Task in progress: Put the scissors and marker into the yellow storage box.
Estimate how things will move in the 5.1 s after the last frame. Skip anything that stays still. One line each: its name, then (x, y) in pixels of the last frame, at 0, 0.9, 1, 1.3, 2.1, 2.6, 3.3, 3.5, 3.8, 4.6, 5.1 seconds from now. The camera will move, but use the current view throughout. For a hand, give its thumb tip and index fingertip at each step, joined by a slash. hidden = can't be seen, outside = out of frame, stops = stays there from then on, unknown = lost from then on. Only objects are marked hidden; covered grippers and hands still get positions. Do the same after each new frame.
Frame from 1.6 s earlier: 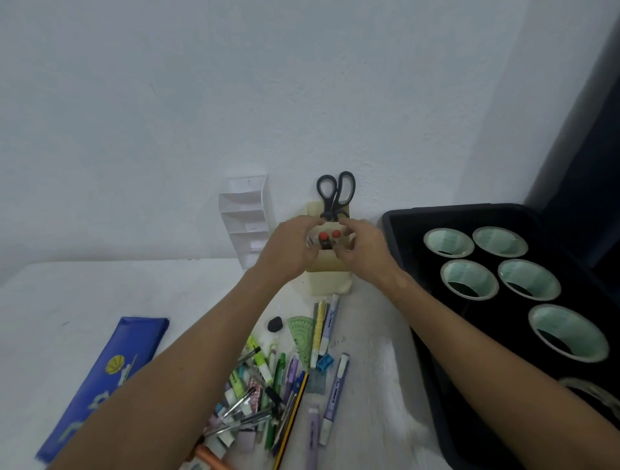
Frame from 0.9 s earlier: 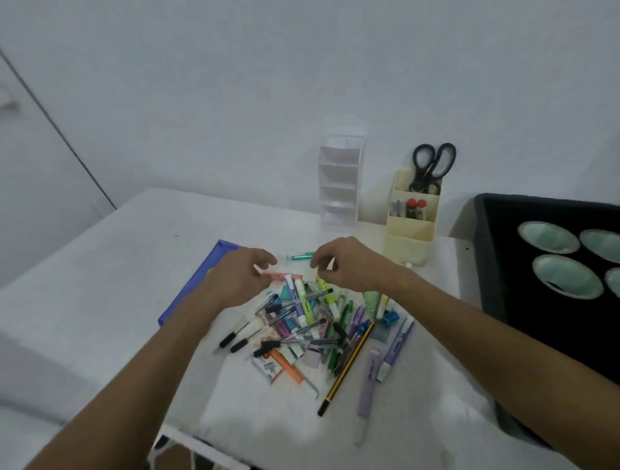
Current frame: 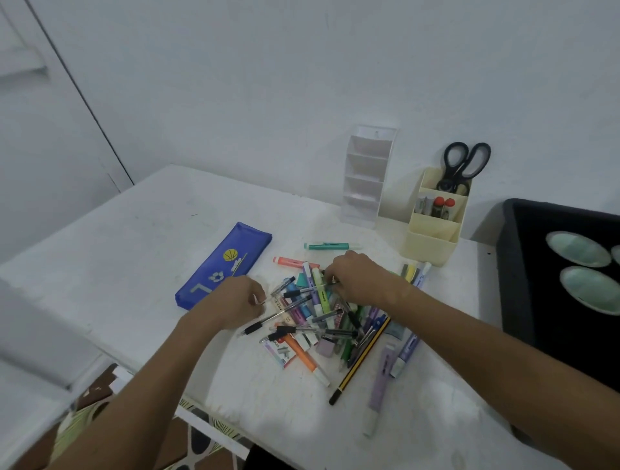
black-capped clear pen: (255, 299) (433, 186) (430, 199) (421, 213) (415, 223) stops
black-capped clear pen: (306, 290) (471, 210) (460, 213) (442, 218) (421, 225) stops
black-capped clear pen: (272, 317) (272, 317) (272, 317) (272, 317) (272, 317) (272, 317) (295, 296) (315, 248) (440, 183) (436, 225) (426, 227)
black-capped clear pen: (305, 324) (305, 324) (305, 324) (305, 324) (305, 324) (305, 324) (313, 311) (358, 266) (487, 189) (447, 229) (434, 228)
left hand: (263, 307)/(263, 300) (439, 192)/(433, 196) (435, 203)/(427, 210) (421, 224)/(419, 223) (400, 221)/(408, 213) (344, 254)/(344, 248) (297, 299)/(296, 295) (323, 249)/(335, 225) (451, 157)/(453, 140) (445, 224)/(432, 218) (418, 240)/(427, 211)
right hand: (333, 284)/(327, 279) (469, 197)/(474, 209) (457, 205)/(461, 212) (437, 221)/(433, 213) (423, 234)/(425, 213) (370, 261)/(371, 252) (338, 303)/(333, 297) (372, 259)/(367, 255) (507, 162)/(496, 169) (452, 230)/(443, 222) (444, 235)/(441, 216)

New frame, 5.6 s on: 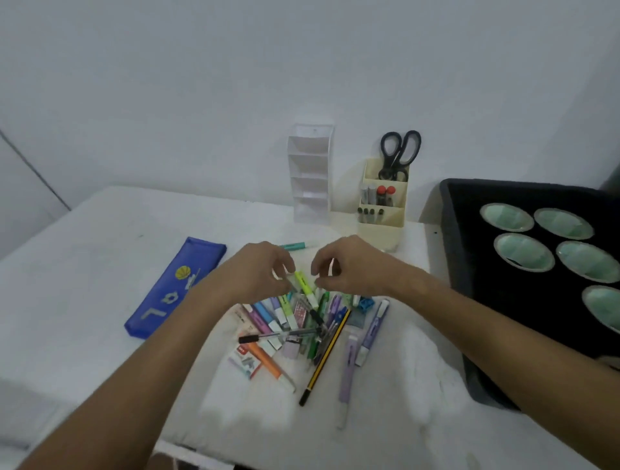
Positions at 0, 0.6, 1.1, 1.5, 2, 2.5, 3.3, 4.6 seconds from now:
black-capped clear pen: (277, 335) (282, 335) (287, 251) (355, 201) (400, 186) (399, 194) (398, 206) (390, 216)
black-capped pen: hidden (295, 291) (330, 245) (432, 173) (427, 189) (413, 201) (405, 213) (395, 216)
left hand: (292, 283)/(294, 270) (253, 341)/(257, 334) (279, 215)/(282, 225) (391, 126)/(391, 117) (392, 180)/(394, 185) (388, 197)/(391, 192) (393, 213)/(393, 206) (365, 216)/(378, 201)
right hand: (317, 279)/(313, 273) (292, 289)/(302, 288) (316, 223)/(317, 217) (441, 149)/(435, 145) (434, 175)/(432, 171) (411, 202)/(410, 192) (406, 213)/(402, 208) (401, 218)/(398, 207)

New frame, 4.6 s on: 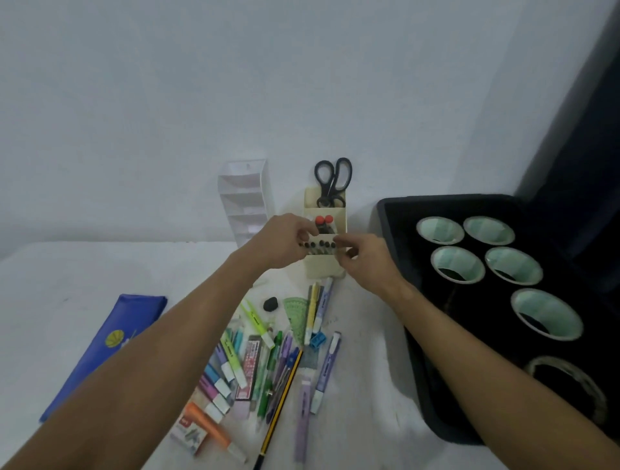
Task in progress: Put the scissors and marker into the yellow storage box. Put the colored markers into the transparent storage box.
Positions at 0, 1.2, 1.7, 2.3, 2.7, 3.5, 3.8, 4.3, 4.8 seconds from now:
coral pink highlighter: (213, 318) (213, 318) (213, 318) (213, 318) (213, 318) (182, 186) (202, 135) (216, 169) (214, 176)
teal highlighter: (240, 287) (240, 287) (240, 287) (240, 287) (233, 289) (235, 206) (250, 162) (246, 180) (245, 184)
left hand: (304, 251)/(316, 233) (306, 256)/(312, 235) (273, 251)/(276, 233) (176, 320)/(178, 307) (185, 328)/(193, 314) (177, 194)/(186, 210) (201, 141)/(202, 146) (215, 157)/(213, 159) (214, 162)/(211, 163)
right hand: (339, 248)/(336, 236) (331, 264)/(326, 227) (320, 243)/(317, 219) (239, 298)/(240, 296) (244, 283)/(237, 271) (236, 190)/(240, 198) (253, 159)/(252, 154) (247, 174)/(240, 172) (246, 176)/(243, 181)

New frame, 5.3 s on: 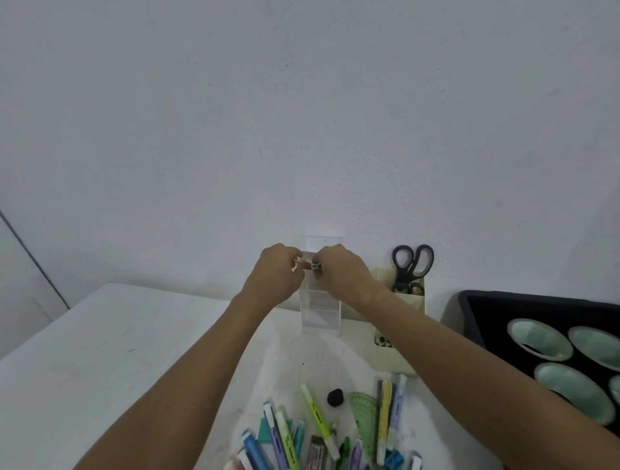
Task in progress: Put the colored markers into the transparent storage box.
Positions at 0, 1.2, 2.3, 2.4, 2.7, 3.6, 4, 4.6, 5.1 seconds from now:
pale green highlighter: (287, 440) (287, 440) (299, 286) (304, 257) (311, 249) (315, 265) stops
neon yellow highlighter: (319, 420) (319, 420) (345, 291) (348, 265) (344, 262) (331, 268) (331, 267) (325, 269) (325, 269)
left hand: (296, 261)/(300, 261) (289, 344)/(287, 330) (309, 277)/(310, 262) (314, 250)/(302, 241) (320, 240)/(302, 238) (319, 270)/(304, 266) (311, 266)/(307, 264) (306, 289)/(307, 271) (227, 462)/(224, 467)
right hand: (323, 263)/(323, 270) (319, 336)/(317, 324) (364, 282)/(357, 277) (369, 258)/(363, 254) (361, 251)/(354, 247) (339, 267)/(339, 275) (336, 266)/(334, 274) (331, 290)/(329, 289) outside/(288, 444)

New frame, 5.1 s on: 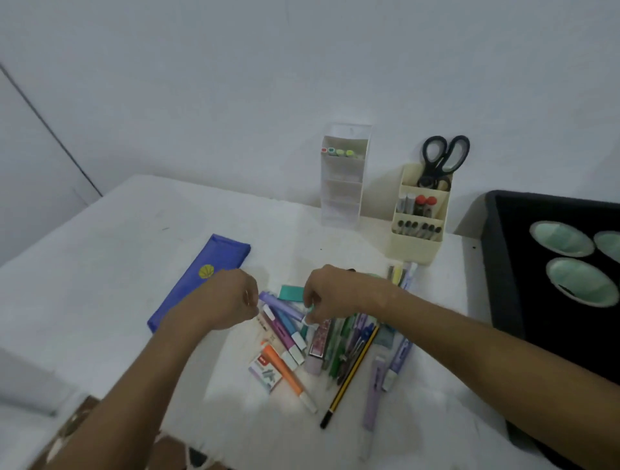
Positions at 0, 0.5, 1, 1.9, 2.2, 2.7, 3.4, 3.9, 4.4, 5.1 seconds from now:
orange highlighter: (287, 374) (297, 389) (284, 232) (319, 160) (327, 166) (331, 173) (326, 175) stops
purple highlighter: (283, 307) (283, 306) (327, 226) (357, 170) (349, 170) (340, 172) (334, 175) stops
magenta highlighter: (282, 333) (282, 333) (282, 333) (282, 333) (282, 333) (282, 333) (282, 333) (275, 325) (279, 322) (317, 167)
blue highlighter: (290, 329) (290, 329) (290, 329) (290, 329) (290, 329) (290, 329) (290, 329) (282, 315) (288, 306) (378, 155)
left hand: (255, 306)/(252, 308) (308, 410)/(323, 390) (288, 237)/(285, 234) (305, 158)/(308, 149) (316, 163)/(319, 153) (325, 167)/(321, 173) (295, 241)/(297, 232) (304, 362)/(287, 350) (305, 343)/(285, 337) (312, 159)/(318, 176)
right hand: (304, 317)/(306, 301) (314, 312)/(316, 312) (345, 211)/(346, 231) (368, 178)/(358, 167) (362, 180)/(350, 166) (348, 177)/(337, 169) (320, 257)/(317, 249) (288, 341)/(301, 331) (299, 328)/(306, 317) (387, 160)/(384, 150)

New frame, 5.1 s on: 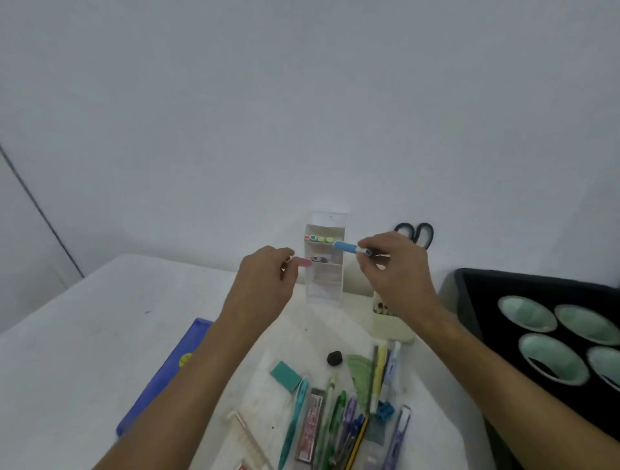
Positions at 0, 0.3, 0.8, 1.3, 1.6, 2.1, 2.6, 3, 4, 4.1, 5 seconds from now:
magenta highlighter: (299, 262) (321, 253) (322, 257) stops
blue highlighter: (353, 249) (338, 258) (334, 262) stops
pale peach highlighter: (250, 440) (250, 440) (250, 440) (250, 440) (250, 440) (250, 440) outside outside (305, 266) (308, 268) (306, 275)
pale lavender highlighter: outside outside outside outside outside outside outside outside (332, 272) (327, 281) (316, 283)
left hand: (294, 256)/(300, 270) (322, 243)/(326, 248) (325, 253)/(321, 251) (316, 259)/(321, 259) (302, 296)/(304, 283) (254, 453)/(266, 448) (269, 469)/(288, 461) (275, 468)/(286, 458) (297, 261)/(302, 252) (300, 267)/(305, 258) (303, 275)/(306, 271)
right hand: (360, 254)/(358, 245) (346, 259)/(336, 250) (337, 263)/(328, 258) (335, 264)/(327, 262) (323, 300)/(320, 291) (344, 401)/(338, 397) outside/(355, 456) outside (333, 276)/(333, 274) (329, 284)/(328, 284) (317, 276)/(315, 276)

